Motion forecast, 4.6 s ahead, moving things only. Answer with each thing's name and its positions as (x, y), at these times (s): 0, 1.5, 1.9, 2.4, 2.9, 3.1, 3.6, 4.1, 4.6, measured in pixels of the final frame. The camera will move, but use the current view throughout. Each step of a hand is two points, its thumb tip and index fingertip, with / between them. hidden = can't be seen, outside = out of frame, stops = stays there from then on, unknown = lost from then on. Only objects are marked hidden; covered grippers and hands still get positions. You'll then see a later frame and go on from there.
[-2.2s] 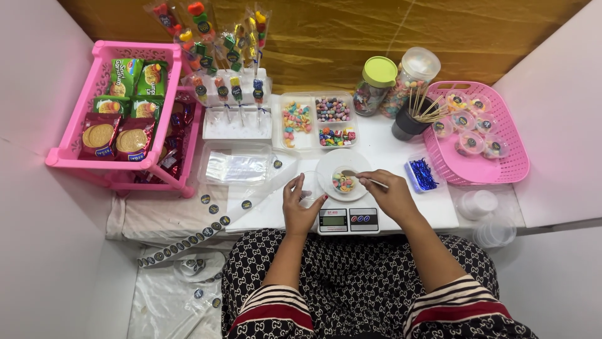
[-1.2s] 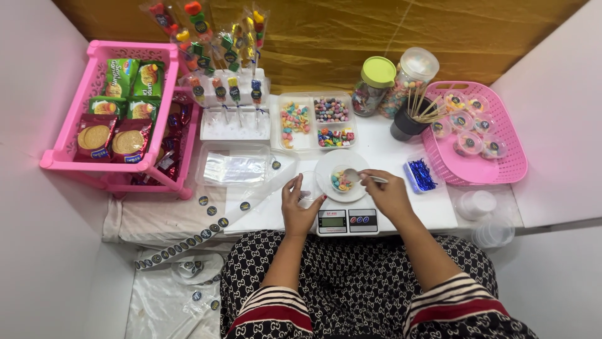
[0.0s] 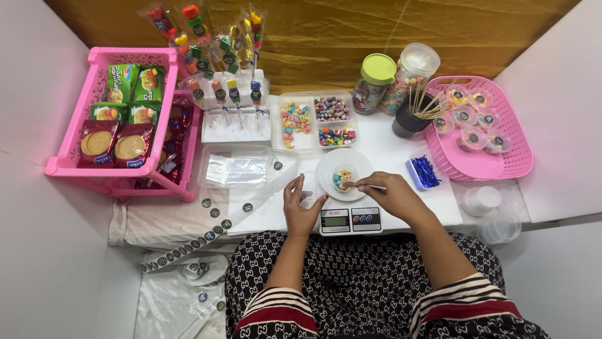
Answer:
metal spoon: (362, 186) (359, 185) (366, 178) (362, 183) (360, 161) (336, 141) (310, 139) (310, 137) (337, 133)
right hand: (360, 188)/(356, 183) (355, 185)/(351, 180) (365, 180)/(361, 176) (360, 184)/(356, 179) (356, 161)/(354, 156) (336, 139)/(332, 135) (306, 135)/(305, 136) (315, 133)/(311, 135) (341, 128)/(336, 130)

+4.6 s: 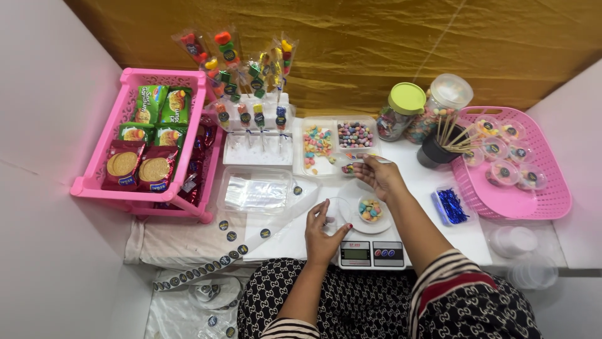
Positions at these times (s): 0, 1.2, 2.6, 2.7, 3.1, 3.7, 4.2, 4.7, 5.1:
metal spoon: (359, 161) (395, 228) (394, 224) (394, 222) (391, 224) stops
right hand: (364, 157)/(359, 158) (395, 231)/(389, 225) (389, 224)/(382, 220) (391, 225)/(386, 219) (389, 226)/(383, 220) (388, 227)/(383, 222) (383, 223)/(378, 218) (386, 223)/(380, 217) (388, 225)/(381, 221)

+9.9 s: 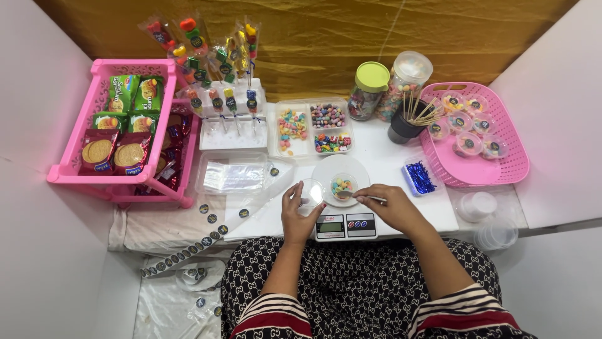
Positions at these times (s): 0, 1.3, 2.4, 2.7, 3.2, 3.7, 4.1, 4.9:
right hand: (358, 198)/(353, 194) (359, 203)/(354, 199) (358, 198)/(354, 195) (358, 197)/(353, 193) (358, 199)/(352, 196) (357, 207)/(351, 200) (366, 205)/(357, 198) (369, 204)/(362, 198)

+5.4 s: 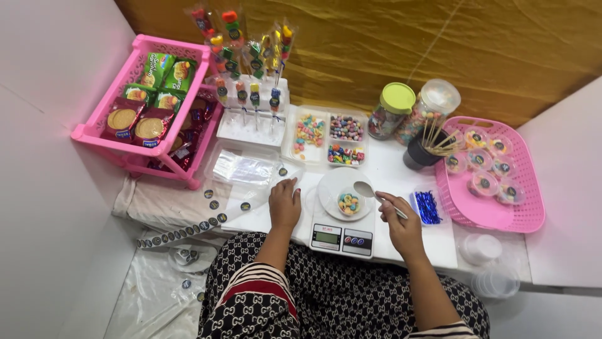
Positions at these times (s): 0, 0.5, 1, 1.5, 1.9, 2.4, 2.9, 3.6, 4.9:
metal spoon: (379, 199) (333, 130) (315, 141) (321, 128) (326, 124) (319, 138) (320, 137) (316, 145) (321, 142)
left hand: (298, 189)/(296, 179) (292, 191)/(298, 180) (291, 191)/(298, 179) (290, 191)/(297, 179) (291, 191)/(298, 179) (303, 194)/(299, 174) (327, 219)/(319, 182) (324, 204)/(323, 184) (310, 195)/(315, 179)
right hand: (386, 202)/(378, 194) (330, 130)/(327, 124) (318, 148)/(312, 142) (322, 137)/(320, 135) (327, 128)/(324, 123) (322, 141)/(317, 138) (322, 140)/(319, 137) (315, 143)/(314, 141) (323, 145)/(320, 141)

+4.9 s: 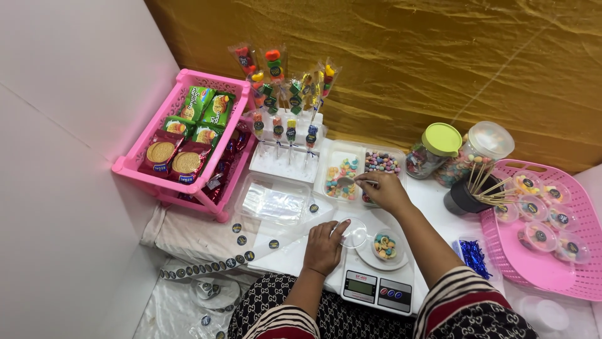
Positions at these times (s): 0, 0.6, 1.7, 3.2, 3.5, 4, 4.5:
metal spoon: (357, 181) (361, 160) (350, 180) (356, 177) (353, 173) stops
right hand: (358, 184)/(355, 179) (363, 164)/(358, 159) (353, 185)/(351, 186) (358, 177)/(356, 174) (355, 174)/(352, 170) stops

